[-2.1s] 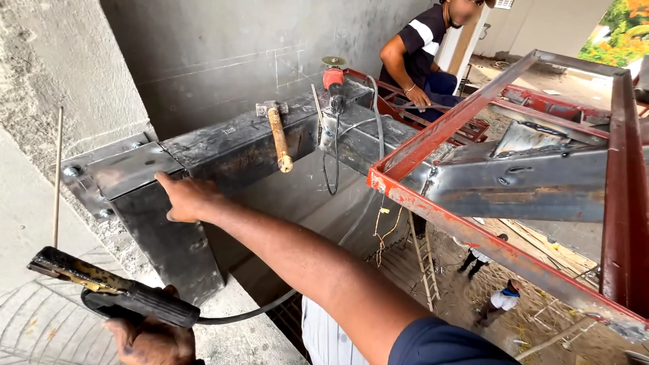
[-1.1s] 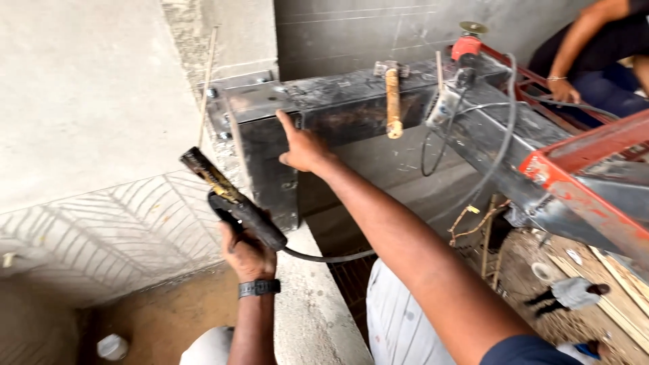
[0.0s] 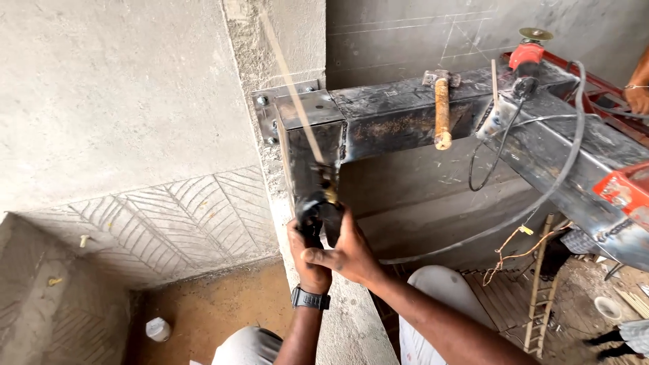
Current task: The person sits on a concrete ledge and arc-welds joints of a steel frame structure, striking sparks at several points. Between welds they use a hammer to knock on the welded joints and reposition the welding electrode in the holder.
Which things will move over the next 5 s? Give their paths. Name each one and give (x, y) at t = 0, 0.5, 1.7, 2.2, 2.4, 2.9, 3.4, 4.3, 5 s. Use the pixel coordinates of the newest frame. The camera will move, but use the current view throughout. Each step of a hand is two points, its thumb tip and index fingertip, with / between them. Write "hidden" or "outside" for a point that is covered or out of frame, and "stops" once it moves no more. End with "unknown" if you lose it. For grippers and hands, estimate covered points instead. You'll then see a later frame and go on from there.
black welding electrode holder with rod: (320, 211) (362, 204) (349, 217) (356, 214) stops
left hand: (289, 233)/(308, 214) (328, 235)/(336, 217) (342, 280)/(337, 283) (323, 166)/(317, 133) (331, 150)/(321, 118) (339, 148)/(316, 119) (336, 150)/(317, 119) (326, 191)/(311, 145) (269, 254)/(257, 248)
right hand: (309, 257)/(325, 203) (340, 225)/(346, 207) (331, 247)/(342, 212) (333, 245)/(344, 210) (337, 238)/(351, 206) (335, 239)/(348, 210) (335, 240)/(349, 210) (336, 243)/(346, 212) (339, 245)/(346, 212)

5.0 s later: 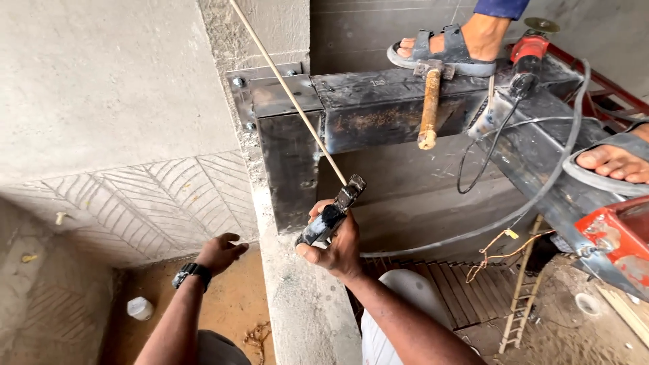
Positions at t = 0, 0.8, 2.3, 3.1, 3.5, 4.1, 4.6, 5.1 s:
black welding electrode holder with rod: (331, 215) (324, 218) (314, 237) (313, 235) (309, 238) (317, 227) (320, 223) (494, 230)
left hand: (245, 246)/(234, 238) (244, 246)/(235, 241) (249, 243)/(239, 239) (249, 242)/(239, 234) (287, 181)/(273, 146) (293, 139)/(290, 105) (290, 139)/(288, 104) (287, 139)/(289, 105)
right hand: (301, 251)/(317, 213) (299, 256)/(315, 214) (290, 283)/(304, 229) (293, 282)/(304, 228) (287, 286)/(299, 228) (294, 270)/(305, 222) (297, 260)/(311, 215) (457, 268)/(474, 207)

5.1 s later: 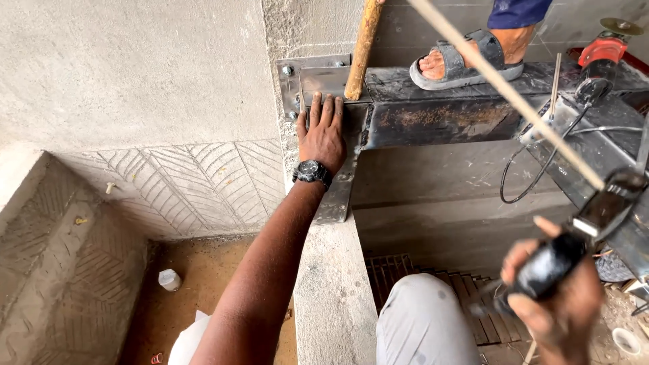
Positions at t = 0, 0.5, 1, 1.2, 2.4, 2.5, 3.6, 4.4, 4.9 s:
black welding electrode holder with rod: (563, 253) (493, 278) (520, 260) (506, 263) (469, 277) (468, 276) (470, 277) (481, 283) (449, 257)
left hand: (331, 132)/(337, 97) (333, 131)/(340, 96) (333, 133)/(342, 97) (333, 128)/(343, 96) (417, 358)/(427, 268) (415, 358)/(426, 268) (415, 357)/(429, 268) outside/(431, 280) (402, 349)/(408, 260)
right hand: (514, 290)/(539, 226) (460, 313)/(511, 264) (492, 290)/(515, 250) (481, 297)/(516, 246) (436, 305)/(494, 258) (435, 305)/(492, 260) (437, 308)/(492, 260) (443, 312)/(498, 265) (423, 299)/(467, 236)

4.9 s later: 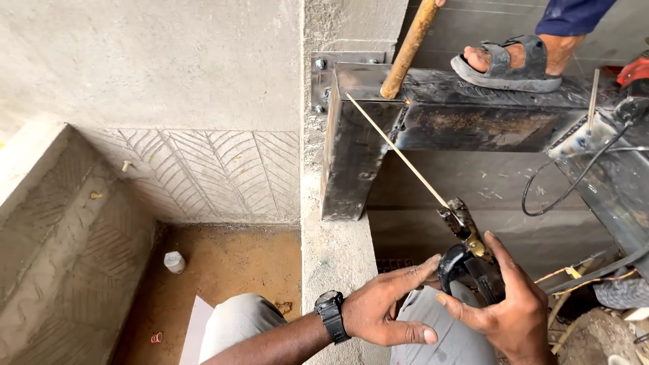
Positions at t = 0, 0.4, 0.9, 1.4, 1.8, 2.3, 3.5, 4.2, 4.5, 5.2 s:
black welding electrode holder with rod: (474, 255) (460, 250) stops
left hand: (427, 342)/(432, 256) (420, 328)/(422, 249) stops
right hand: (444, 295)/(493, 235) (436, 289)/(478, 227) (436, 290)/(480, 227) (436, 290)/(482, 230) stops

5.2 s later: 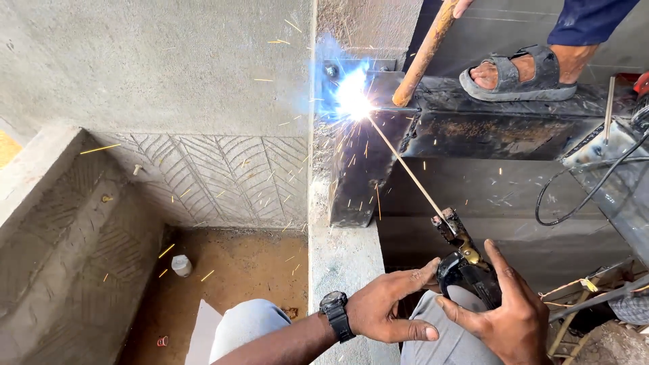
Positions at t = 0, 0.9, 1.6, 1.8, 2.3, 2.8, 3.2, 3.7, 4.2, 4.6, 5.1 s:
black welding electrode holder with rod: (469, 262) (470, 265) (475, 267) (474, 266) (476, 266) (475, 266) (481, 269) (383, 237) (330, 199) (334, 190) (343, 184)
left hand: (428, 339)/(433, 259) (428, 339)/(435, 260) (430, 345)/(438, 261) (431, 344)/(436, 261) (434, 345)/(439, 259) (434, 345)/(440, 259) (437, 350)/(439, 263) (423, 313)/(414, 246) (380, 243)/(356, 189) (374, 226)/(358, 188) (383, 224)/(371, 193)
right hand: (444, 299)/(492, 242) (446, 300)/(495, 246) (450, 300)/(499, 250) (449, 299)/(498, 250) (451, 300)/(501, 250) (452, 299)/(501, 250) (453, 300)/(507, 253) (386, 290)/(387, 212) outside outside outside

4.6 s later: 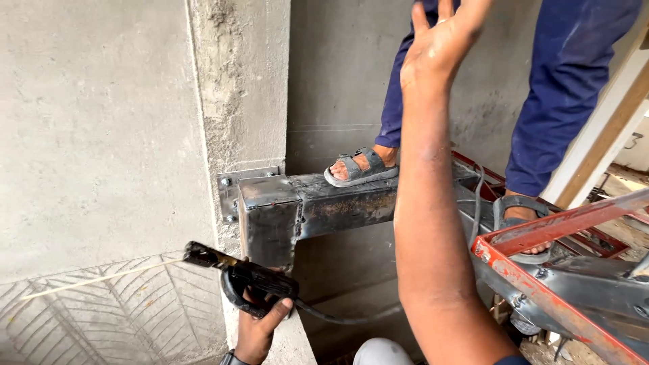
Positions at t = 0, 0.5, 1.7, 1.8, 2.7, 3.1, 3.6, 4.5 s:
black welding electrode holder with rod: (246, 276) (253, 268) (262, 269) (261, 267) (263, 268) (268, 269) stops
wooden-handled hammer: hidden hidden (308, 149) (313, 184) (315, 169) (323, 162) (315, 179) (286, 166)
left hand: (287, 298)/(268, 269) (295, 294)/(280, 270) (301, 298)/(288, 274) (300, 298)/(287, 277) (301, 299)/(285, 275) stops
right hand: (501, 8)/outside (364, 94)/(375, 69) (326, 186)/(321, 151) (329, 195)/(328, 160) (344, 199)/(327, 166) (336, 199)/(333, 164) (340, 205)/(329, 172) (308, 198)/(301, 161)

